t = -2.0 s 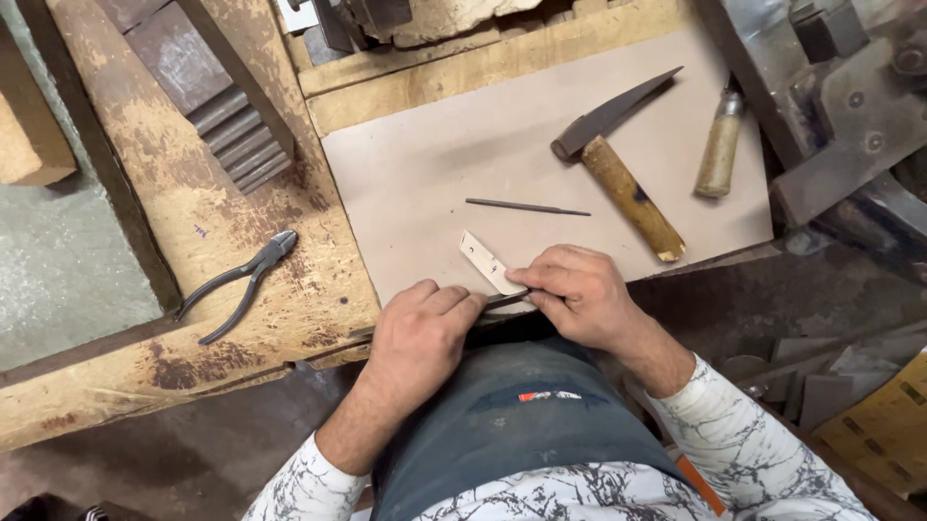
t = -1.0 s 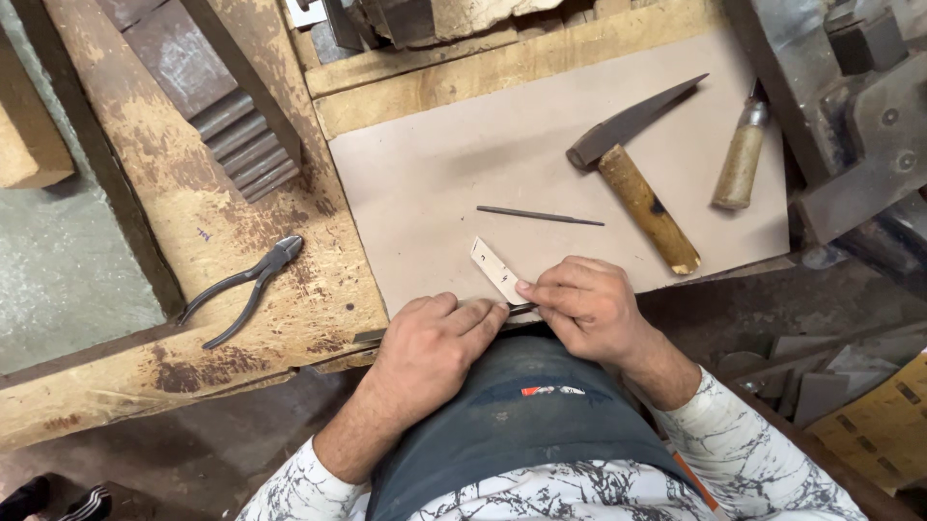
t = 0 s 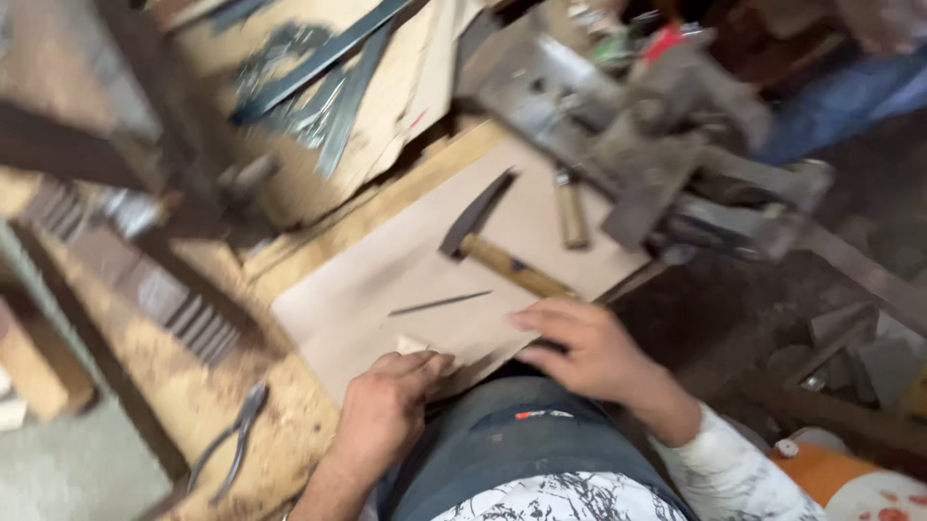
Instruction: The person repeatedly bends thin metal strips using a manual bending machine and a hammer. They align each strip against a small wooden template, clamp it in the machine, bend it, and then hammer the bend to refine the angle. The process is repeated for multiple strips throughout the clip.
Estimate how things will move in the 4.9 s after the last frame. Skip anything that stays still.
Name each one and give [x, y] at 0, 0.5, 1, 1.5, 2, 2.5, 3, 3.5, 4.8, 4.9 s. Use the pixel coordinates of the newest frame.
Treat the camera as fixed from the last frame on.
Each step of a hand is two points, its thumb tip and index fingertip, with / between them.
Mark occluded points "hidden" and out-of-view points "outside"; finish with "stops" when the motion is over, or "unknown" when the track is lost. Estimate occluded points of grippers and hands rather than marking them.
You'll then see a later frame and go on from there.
thin bent blue steel strip: [432, 379] [537, 122] [538, 98] [544, 102] [544, 109] [544, 113] [541, 109] [547, 122] [372, 359] [375, 357]
steel lever handle of the bending machine: [860, 272] [830, 288] [805, 292] [824, 292] [833, 311] [826, 314] [820, 308] [840, 296] hidden hidden
left hand: [417, 391]/[448, 353] [510, 136]/[537, 107] [524, 131]/[535, 103] [522, 139]/[535, 108] [527, 130]/[542, 102] [523, 134]/[540, 106] [524, 132]/[542, 103] [519, 141]/[551, 116] [385, 379]/[407, 363] [396, 379]/[403, 364]
right hand: [527, 352]/[518, 314] [791, 301]/[815, 297] [786, 319]/[816, 316] [803, 305]/[824, 309] [802, 322]/[819, 316] [797, 326]/[813, 320] [805, 331]/[818, 328] [821, 319]/[829, 324] [499, 363]/[487, 330] [475, 377]/[447, 333]

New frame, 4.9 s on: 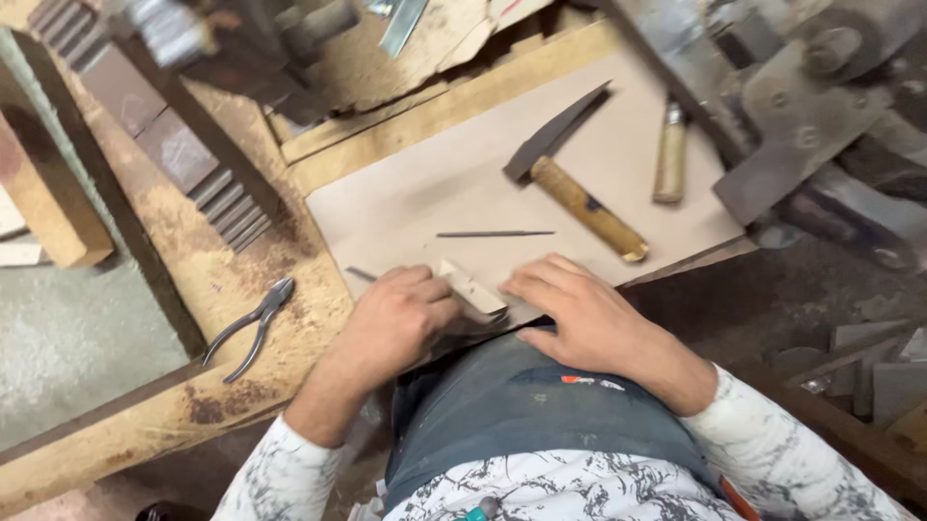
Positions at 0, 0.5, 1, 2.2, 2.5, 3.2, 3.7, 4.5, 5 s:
thin bent blue steel strip: [427, 302] [422, 297] [428, 293] [535, 242] [613, 45] [611, 24] [614, 16] stops
small pale wooden template: [472, 289] [486, 305] [488, 309] [453, 289] [443, 283] stops
steel lever handle of the bending machine: hidden hidden hidden outside outside outside [925, 290] [910, 312] [894, 314]
left hand: [446, 328]/[455, 315] [455, 317]/[462, 296] [459, 322]/[466, 298] [519, 256]/[541, 238] [574, 75]/[605, 61] [569, 33]/[605, 16] [581, 32]/[609, 11] [589, 31]/[613, 9] [585, 32]/[615, 15]
right hand: [527, 341]/[506, 291] [498, 325]/[489, 294] [496, 324]/[492, 295] [804, 260]/[872, 236] [865, 281]/[914, 289] [891, 306]/[912, 320] [890, 286]/[902, 302] [885, 306]/[895, 323] [861, 313]/[876, 318]

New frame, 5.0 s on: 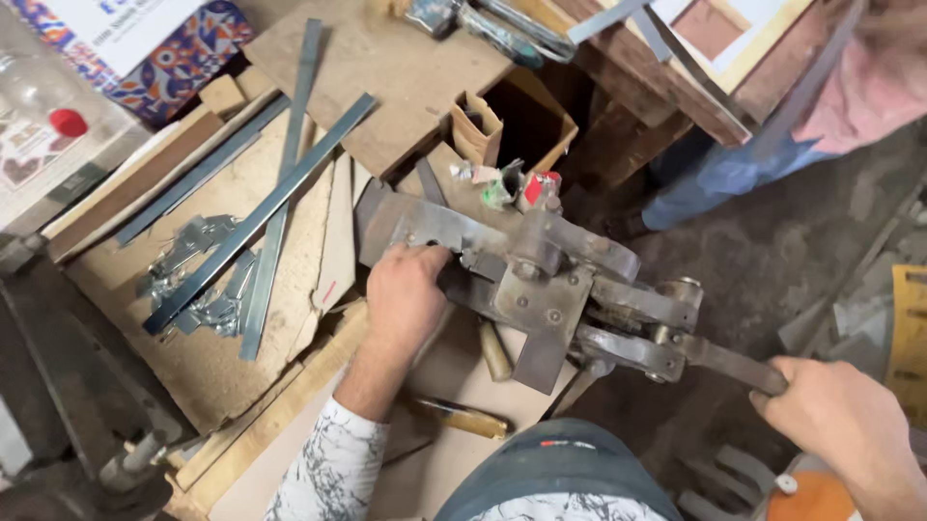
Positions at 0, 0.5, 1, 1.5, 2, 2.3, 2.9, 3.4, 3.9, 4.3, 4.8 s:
thin bent blue steel strip: [450, 252] [425, 395] outside outside outside outside [438, 431] [407, 213] [397, 194] [415, 242] [417, 248]
steel lever handle of the bending machine: [779, 384] [814, 410] [814, 410] [814, 410] [814, 410] [814, 410] [814, 410] [786, 375] [770, 361] [783, 368] [773, 364]
left hand: [432, 271]/[450, 251] [392, 428]/[415, 408] outside outside outside outside outside/[427, 507] [410, 288]/[406, 279] [411, 260]/[410, 247] [400, 264]/[412, 245] [408, 260]/[413, 248]
right hand: [754, 395]/[770, 389] [635, 419]/[659, 393] outside outside outside outside [459, 510]/[457, 491] [708, 374]/[751, 345] [744, 374]/[774, 365] [748, 381]/[786, 382] [743, 375]/[771, 372]

